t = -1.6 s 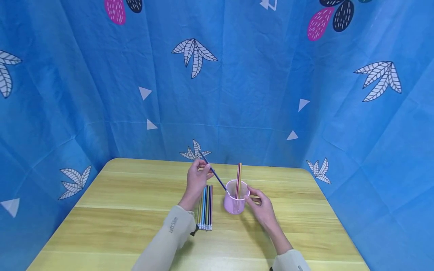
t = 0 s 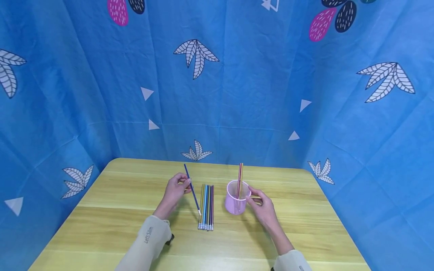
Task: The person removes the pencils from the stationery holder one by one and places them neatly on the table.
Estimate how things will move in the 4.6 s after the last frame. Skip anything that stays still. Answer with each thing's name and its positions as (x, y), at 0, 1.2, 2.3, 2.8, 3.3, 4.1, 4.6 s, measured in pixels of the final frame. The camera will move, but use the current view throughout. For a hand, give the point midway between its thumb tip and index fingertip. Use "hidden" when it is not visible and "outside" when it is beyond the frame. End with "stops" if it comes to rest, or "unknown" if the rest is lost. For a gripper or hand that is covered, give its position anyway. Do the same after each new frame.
dark blue pencil: (193, 190) (194, 203) (199, 206) (200, 207) (199, 207) (201, 206) (200, 197)
left hand: (192, 179) (196, 191) (201, 194) (202, 195) (201, 194) (202, 194) (220, 181)

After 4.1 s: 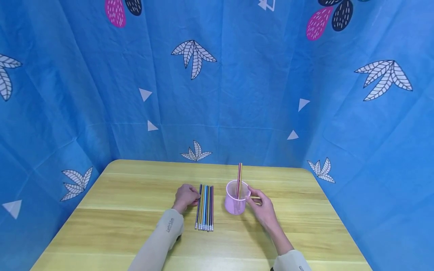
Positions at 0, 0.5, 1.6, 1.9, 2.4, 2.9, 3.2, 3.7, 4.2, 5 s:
dark blue pencil: (199, 206) (196, 197) stops
red pencil: (239, 184) (239, 184) (239, 184) (239, 184) (240, 185) (239, 185) (239, 184) (240, 183) (239, 180) (234, 175)
left hand: (201, 194) (219, 181) (240, 174) (241, 174) (242, 175) (242, 173) (241, 173) (242, 170) (240, 168) (233, 162)

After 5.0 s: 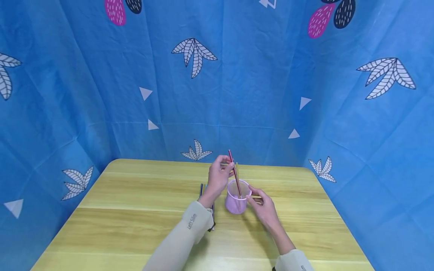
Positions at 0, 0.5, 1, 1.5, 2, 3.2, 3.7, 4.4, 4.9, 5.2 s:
red pencil: (235, 175) (232, 172) (228, 173) (221, 178) (206, 185) (190, 195) (190, 199) (194, 200) stops
left hand: (234, 161) (231, 158) (227, 159) (219, 163) (205, 169) (192, 177) (193, 182) (196, 184) stops

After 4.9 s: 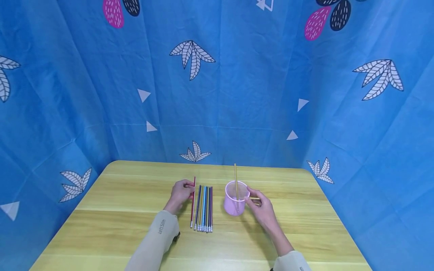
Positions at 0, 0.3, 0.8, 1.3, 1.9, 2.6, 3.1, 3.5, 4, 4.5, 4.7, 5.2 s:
left hand: (196, 186) (196, 187) (197, 188) (197, 190) (198, 191) (199, 192) (199, 192) (199, 191) (205, 179) (224, 174) (230, 173) (237, 172)

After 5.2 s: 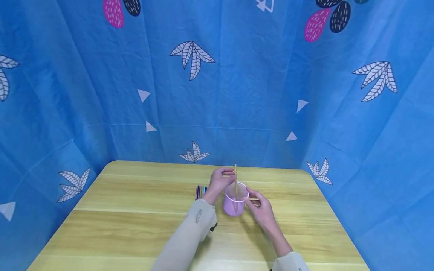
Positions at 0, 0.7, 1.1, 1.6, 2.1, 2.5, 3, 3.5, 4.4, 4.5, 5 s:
yellow pencil: (237, 187) (237, 187) (238, 185) (238, 182) (235, 180) (231, 177) (224, 173) (216, 172) (201, 178) (201, 179) (194, 183)
left hand: (236, 173) (239, 172) (240, 171) (239, 167) (233, 164) (228, 161) (219, 158) (210, 157) (197, 163) (196, 163) (192, 165)

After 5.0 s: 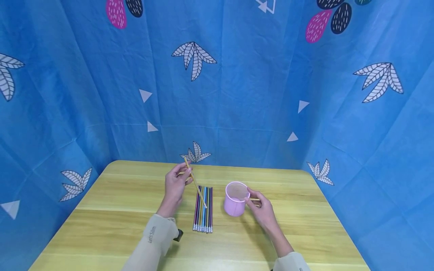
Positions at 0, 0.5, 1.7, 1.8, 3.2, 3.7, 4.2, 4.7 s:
yellow pencil: (195, 183) (191, 188) (188, 199) (188, 200) (192, 204) (193, 204) stops
left hand: (193, 165) (191, 169) (190, 180) (190, 181) (195, 186) (197, 187) (198, 189) (198, 191)

